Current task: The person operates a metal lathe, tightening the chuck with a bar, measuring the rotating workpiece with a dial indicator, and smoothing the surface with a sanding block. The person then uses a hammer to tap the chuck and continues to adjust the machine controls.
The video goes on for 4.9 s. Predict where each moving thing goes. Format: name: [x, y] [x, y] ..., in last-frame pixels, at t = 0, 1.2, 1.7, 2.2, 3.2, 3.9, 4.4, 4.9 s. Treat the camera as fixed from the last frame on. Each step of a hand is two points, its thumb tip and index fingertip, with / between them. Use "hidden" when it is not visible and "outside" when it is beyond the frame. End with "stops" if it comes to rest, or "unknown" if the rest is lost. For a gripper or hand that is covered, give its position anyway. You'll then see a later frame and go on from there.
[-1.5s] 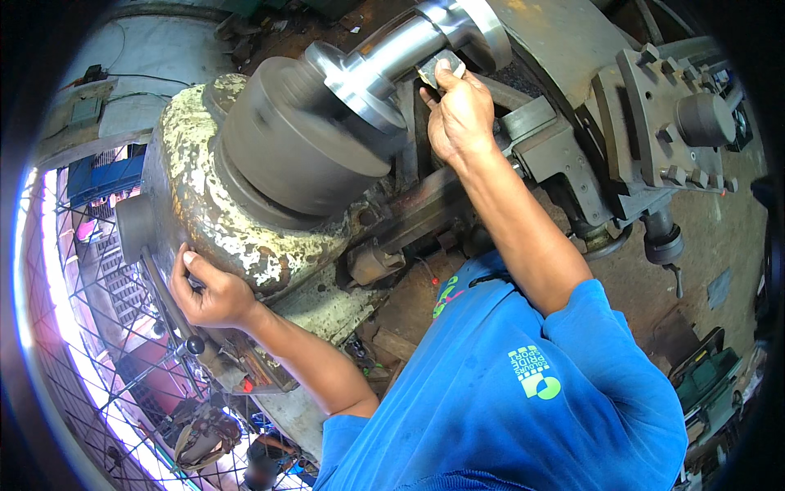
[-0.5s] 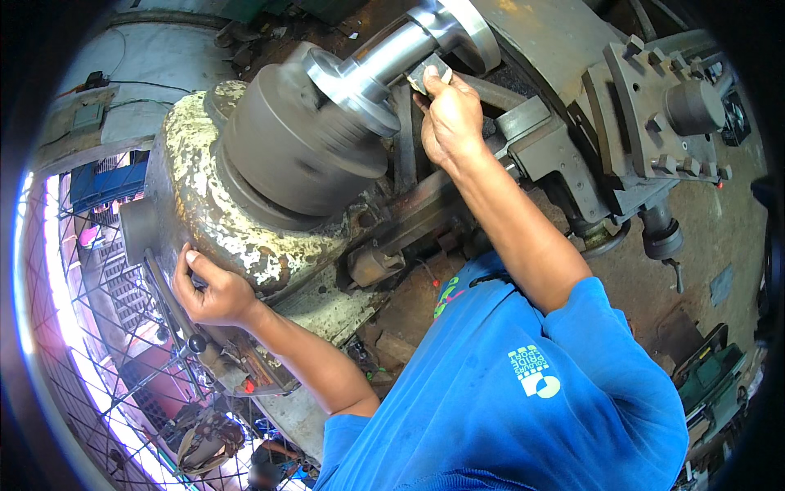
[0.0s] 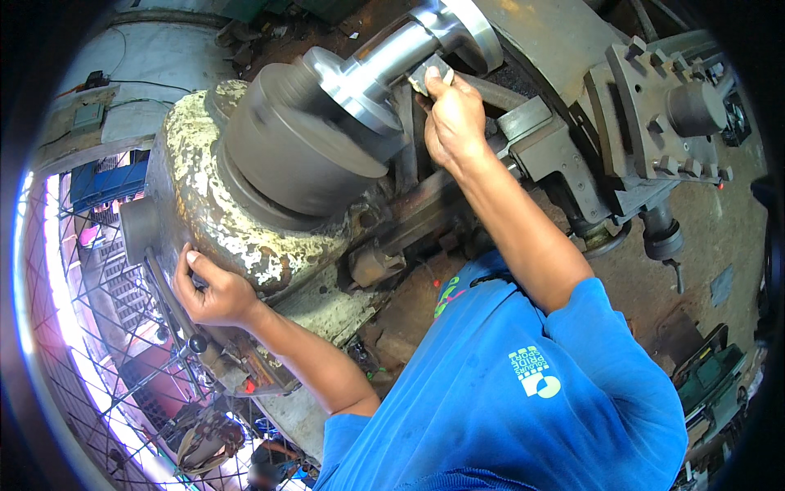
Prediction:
folded gray sandpaper: [429, 75] [387, 47] [386, 46] [392, 43] stops
right hand: [428, 65]/[417, 64] [404, 77]/[381, 54] [397, 77]/[381, 56] [401, 73]/[378, 54] [399, 66]/[374, 50] [419, 62]/[374, 49] [422, 60]/[385, 44] [416, 62]/[384, 39]

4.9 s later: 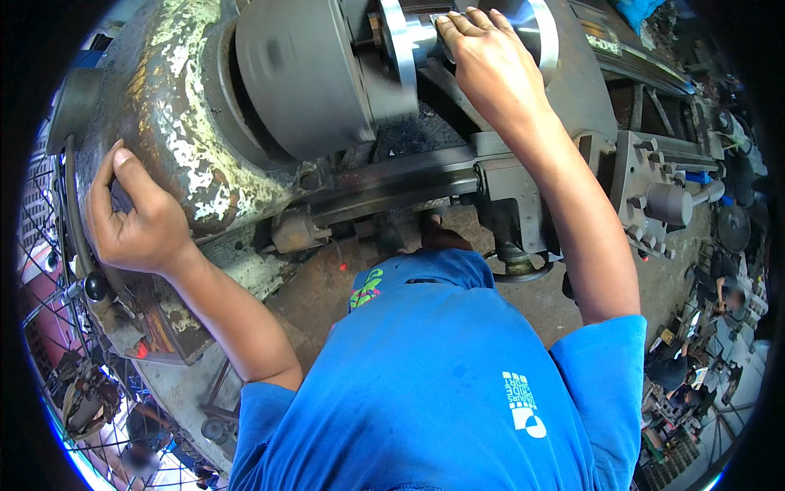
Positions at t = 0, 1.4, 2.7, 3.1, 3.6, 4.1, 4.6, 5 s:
folded gray sandpaper: [451, 23] [473, 25] [463, 32] [483, 29] [460, 79] [464, 67] [451, 76] [503, 167]
left hand: [120, 150]/[119, 144] [117, 156]/[117, 147] [124, 150]/[122, 143] [123, 146]/[122, 139] [128, 144]/[128, 135] [130, 145]/[131, 137] [125, 148]/[125, 139] [463, 212]/[449, 174]
right hand: [461, 53]/[445, 17] [479, 51]/[463, 16] [453, 61]/[443, 26] [483, 55]/[470, 16] [465, 80]/[459, 72] [463, 57]/[462, 52] [455, 72]/[446, 69] [528, 179]/[506, 151]

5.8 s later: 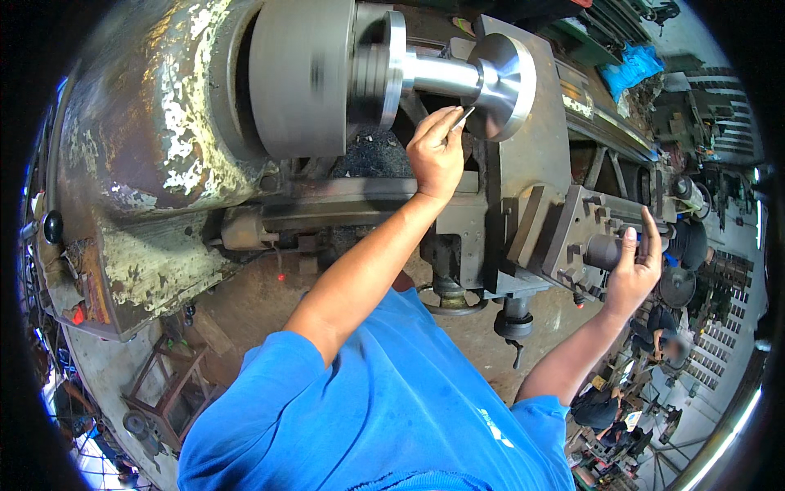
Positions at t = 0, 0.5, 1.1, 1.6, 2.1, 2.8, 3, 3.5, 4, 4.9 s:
folded gray sandpaper: [462, 118] [465, 115] [470, 113] [459, 128] [473, 151] [485, 147] [482, 143] [470, 96] [473, 90] [479, 80]
left hand: [462, 121]/[459, 107] [455, 120]/[457, 103] [460, 119]/[464, 102] [463, 131]/[461, 121] [464, 165]/[475, 140] [453, 160]/[483, 128] [456, 155]/[478, 125] [468, 98]/[457, 80] [483, 90]/[461, 93] [489, 80]/[467, 85]

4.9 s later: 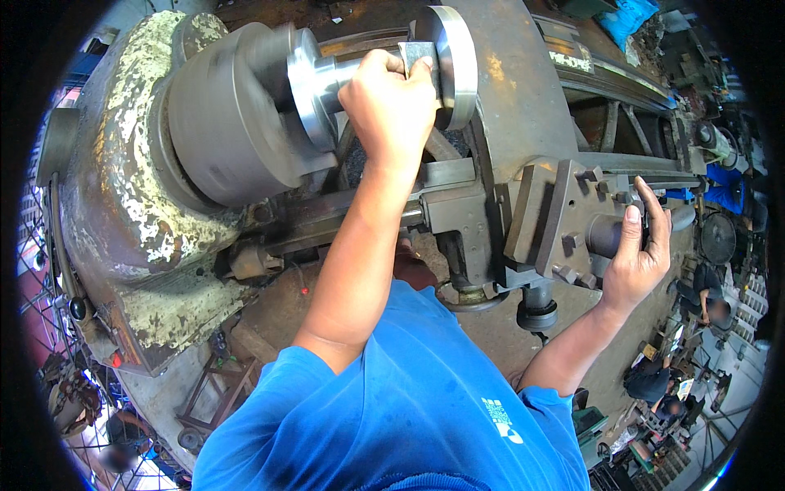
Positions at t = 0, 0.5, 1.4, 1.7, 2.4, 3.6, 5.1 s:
folded gray sandpaper: [421, 65] [410, 63] [423, 62] [424, 65] [424, 52] stops
left hand: [431, 62]/[410, 75] [419, 55]/[388, 51] [437, 71]/[413, 74] [438, 72]/[413, 77] [442, 57]/[412, 58] [436, 50]/[404, 52] [430, 53]/[402, 60]

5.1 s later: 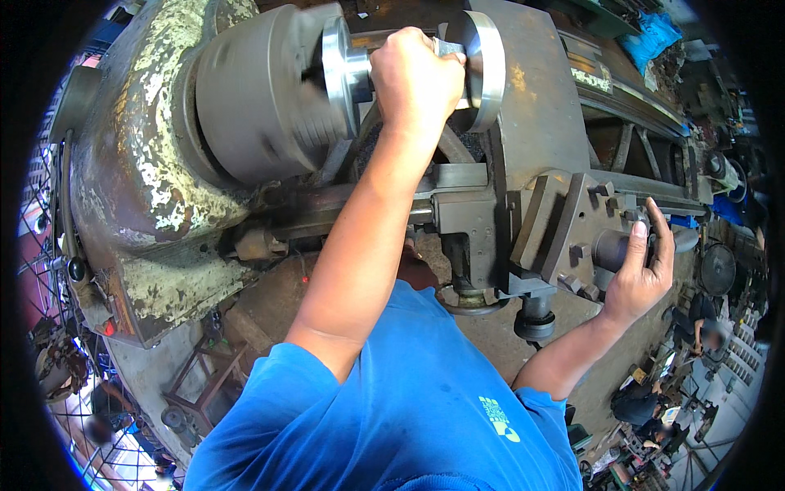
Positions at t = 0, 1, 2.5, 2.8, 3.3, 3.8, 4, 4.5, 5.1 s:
folded gray sandpaper: [451, 56] [446, 68] [452, 108] [443, 93] [448, 83] [448, 59] [447, 59] [447, 58] [452, 114]
left hand: [459, 56]/[431, 60] [455, 70]/[428, 70] [453, 104]/[437, 105] [446, 93]/[433, 95] [451, 77]/[435, 82] [453, 59]/[434, 68] [453, 57]/[433, 67] [448, 56]/[429, 66] [435, 96]/[434, 103]

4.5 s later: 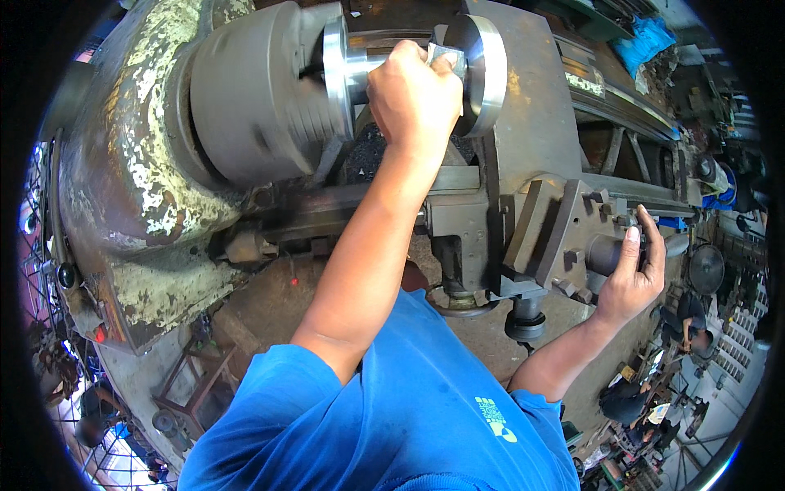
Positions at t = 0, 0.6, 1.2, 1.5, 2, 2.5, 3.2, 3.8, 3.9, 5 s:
folded gray sandpaper: [446, 61] [450, 118] [482, 190] [452, 159] [436, 114] [464, 89] [466, 88] [454, 79] [455, 81] [344, 290]
left hand: [447, 59]/[427, 69] [433, 100]/[431, 107] [484, 237]/[510, 153] [432, 168]/[486, 127] [449, 113]/[440, 94] [464, 120]/[456, 77] [463, 115]/[464, 75] [451, 102]/[446, 79] [453, 103]/[448, 80] [344, 293]/[347, 279]
right hand: [632, 228]/[643, 210] [635, 226]/[643, 208] [636, 227]/[642, 208] [637, 226]/[643, 207] [635, 227]/[643, 209] [636, 230]/[642, 211] [635, 227]/[643, 208] [633, 227]/[643, 208] [633, 227]/[643, 208] [413, 189]/[426, 150]

